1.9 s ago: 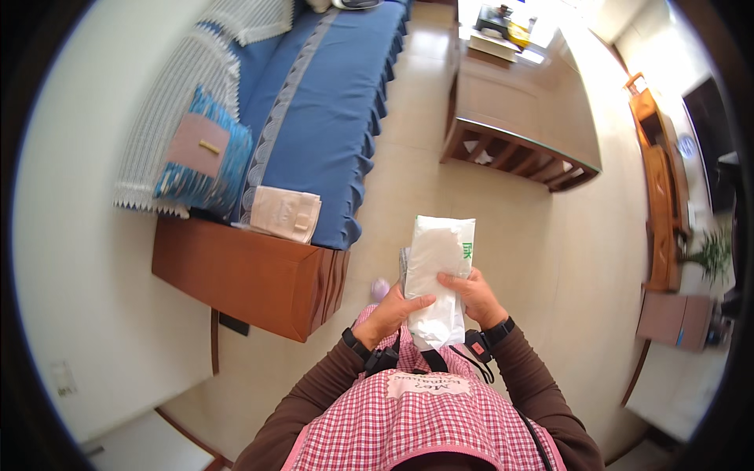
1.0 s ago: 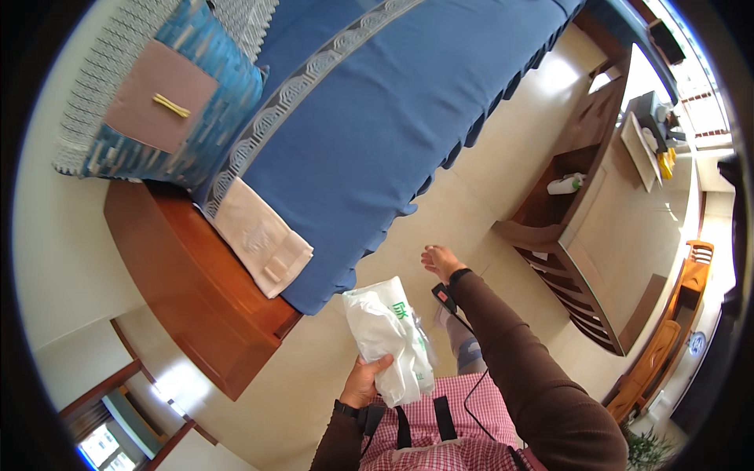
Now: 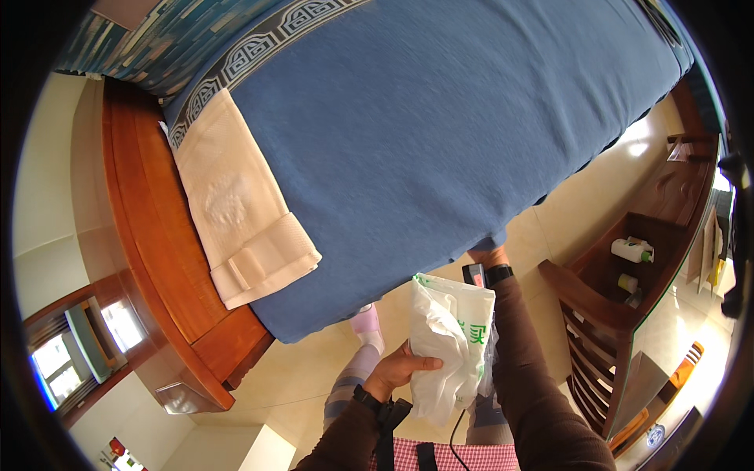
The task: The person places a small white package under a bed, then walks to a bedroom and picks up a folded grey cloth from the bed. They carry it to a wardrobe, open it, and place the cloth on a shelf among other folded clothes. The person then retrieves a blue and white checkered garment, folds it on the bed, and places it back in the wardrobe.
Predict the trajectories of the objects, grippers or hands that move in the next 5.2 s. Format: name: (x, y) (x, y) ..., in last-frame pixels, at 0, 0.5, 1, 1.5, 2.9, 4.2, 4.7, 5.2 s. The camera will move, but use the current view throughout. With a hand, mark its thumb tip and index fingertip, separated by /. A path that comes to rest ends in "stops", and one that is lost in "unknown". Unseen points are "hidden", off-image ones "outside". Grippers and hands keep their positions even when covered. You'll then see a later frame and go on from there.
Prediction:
folded white plastic bags with green print: (451, 343) (440, 349) (437, 347) (453, 330) (403, 282) (384, 288) (419, 262) (407, 272)
left hand: (439, 363)/(446, 336) (436, 371)/(446, 343) (434, 367)/(439, 339) (446, 346)/(449, 330) (390, 301)/(387, 304) (395, 299)/(393, 300) (388, 298)/(386, 297) (390, 295)/(384, 294)
right hand: (487, 209)/(467, 200) (475, 189)/(452, 181) (488, 199)/(455, 189) (512, 246)/(478, 251) (458, 228)/(470, 227) (381, 267)/(407, 240) (393, 271)/(397, 250) (465, 273)/(478, 263)

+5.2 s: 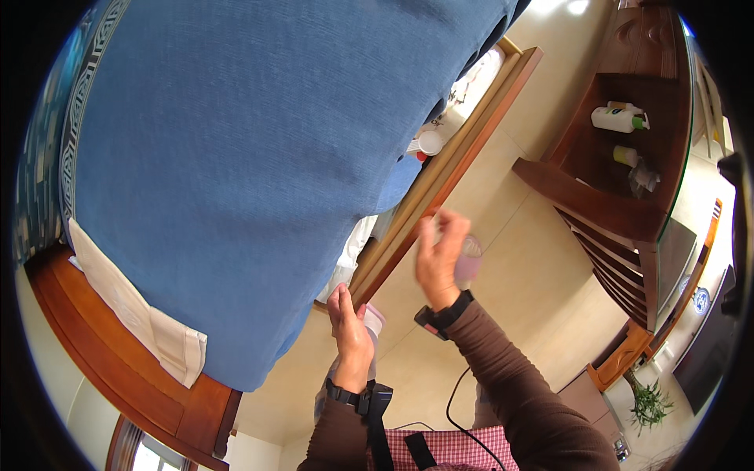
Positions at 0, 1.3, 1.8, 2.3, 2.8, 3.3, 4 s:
left hand: (339, 288)/(340, 282) (362, 310)/(362, 299) outside/(323, 464) outside outside outside outside
right hand: (413, 227)/(426, 206) (460, 168)/(447, 159) (543, 320)/(542, 316) (385, 314)/(346, 319) (249, 427)/(248, 413) (161, 405)/(156, 398) (135, 410)/(134, 404)

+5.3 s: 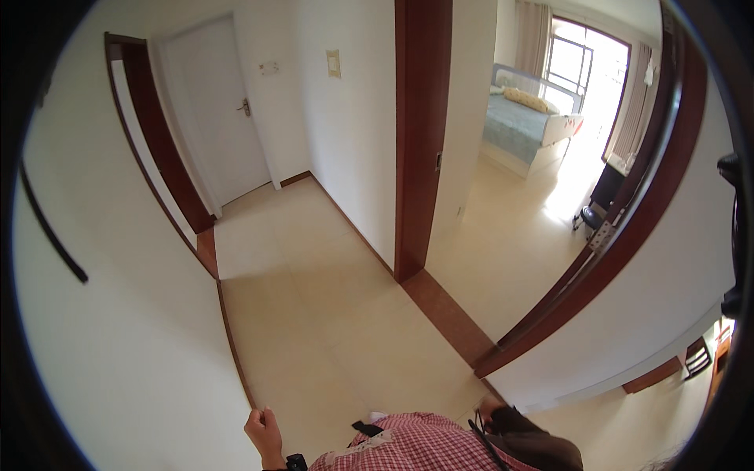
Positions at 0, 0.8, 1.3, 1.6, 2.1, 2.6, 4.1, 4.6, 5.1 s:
left hand: (264, 407)/(263, 422) (188, 260)/(187, 269) (217, 227)/(215, 236) (277, 210)/(273, 215) (423, 207)/(420, 210) (528, 169)/(527, 173) (487, 112)/(487, 115) (460, 101)/(460, 104) (452, 99)/(452, 101)
right hand: (474, 410)/(480, 413) (396, 318)/(400, 317) (328, 265)/(334, 271) (377, 344)/(378, 355) (474, 296)/(477, 303) (499, 327)/(497, 336) (548, 169)/(550, 172) (506, 121)/(507, 124) (493, 115)/(494, 119)

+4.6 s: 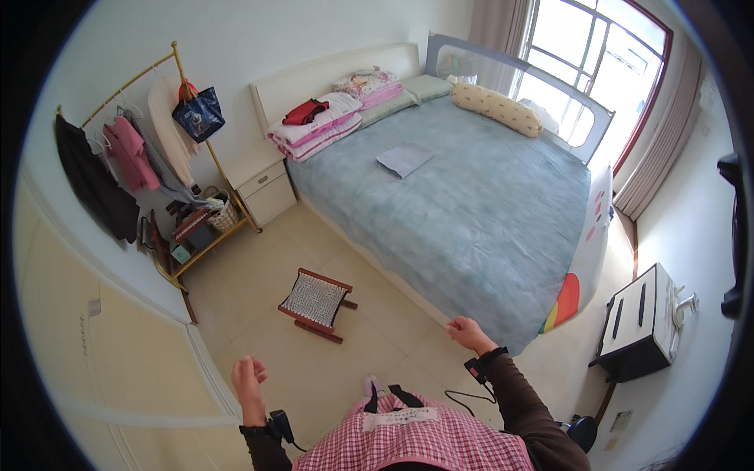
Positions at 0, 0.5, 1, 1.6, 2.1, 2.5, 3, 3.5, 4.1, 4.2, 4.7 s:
folded grey-blue textured cloth: (404, 160) (404, 160) (404, 160) (407, 160) (341, 205) (274, 265) (319, 406) outside hidden hidden hidden
left hand: (246, 359)/(254, 359) (240, 303)/(246, 309) (281, 268)/(283, 278) (292, 262)/(294, 273) (324, 258)/(335, 261) (258, 289)/(262, 281) (328, 425)/(309, 431) outside unknown
right hand: (447, 327)/(450, 329) (419, 228)/(420, 237) (404, 192)/(409, 204) (404, 170)/(407, 172) (352, 205)/(351, 200) (295, 266)/(289, 266) (347, 358)/(358, 364) (376, 450)/(379, 445) unknown

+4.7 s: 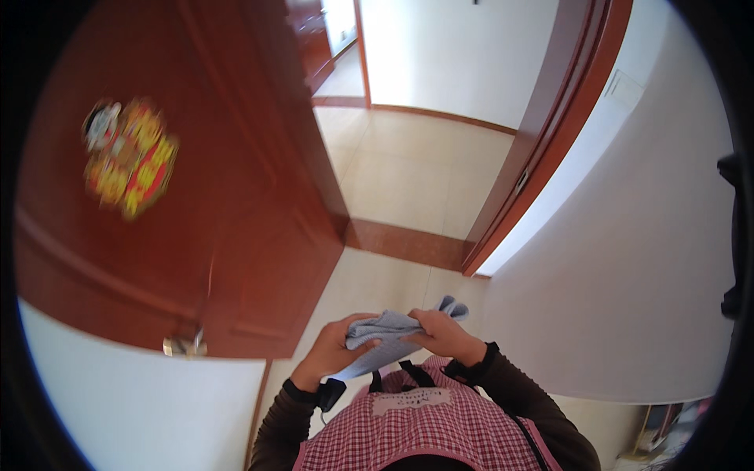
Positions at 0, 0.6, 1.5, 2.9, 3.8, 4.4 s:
folded grey-blue textured cloth: (390, 337) (419, 158) (499, 91) (616, 104) (616, 86) (612, 78)
left hand: (379, 343)/(377, 317) (408, 151)/(417, 133) (499, 84)/(506, 83) (608, 96)/(610, 94) (610, 82)/(609, 81) (603, 75)/(603, 76)
right hand: (403, 338)/(409, 322) (420, 167)/(418, 162) (496, 91)/(499, 94) (623, 103)/(626, 105) (624, 88)/(625, 89) (619, 75)/(620, 75)

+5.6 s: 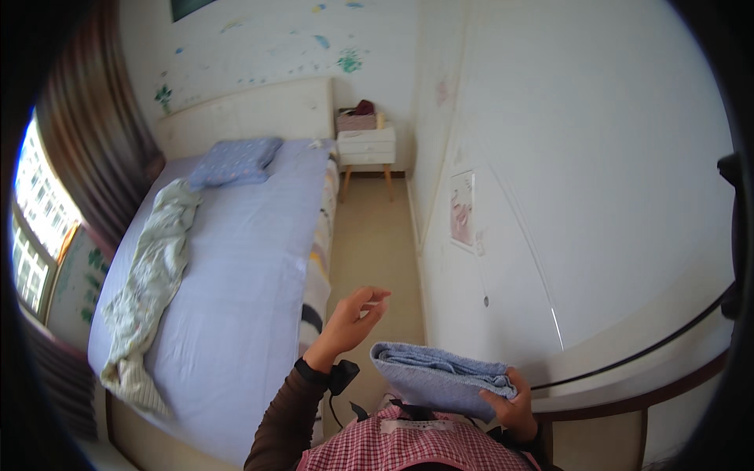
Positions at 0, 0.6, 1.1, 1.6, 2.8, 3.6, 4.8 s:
folded grey-blue textured cloth: (442, 379) (465, 296) (463, 265) (459, 274) (480, 269) (489, 194) (494, 131)
white sliding wardrobe door: (554, 212) (554, 212) (568, 196) (590, 228) (495, 110) (453, 84) (453, 84)
left hand: (384, 306)/(386, 293) (448, 128)/(441, 120) (466, 107)/(462, 95) (457, 115)/(458, 104) (489, 213)/(485, 196) (476, 181)/(502, 175) (481, 120)/(469, 73)
right hand: (479, 394)/(487, 377) (491, 321)/(499, 311) (472, 284)/(492, 285) (450, 296)/(470, 296) (478, 290)/(498, 298) (508, 204)/(530, 204) (544, 143)/(537, 108)

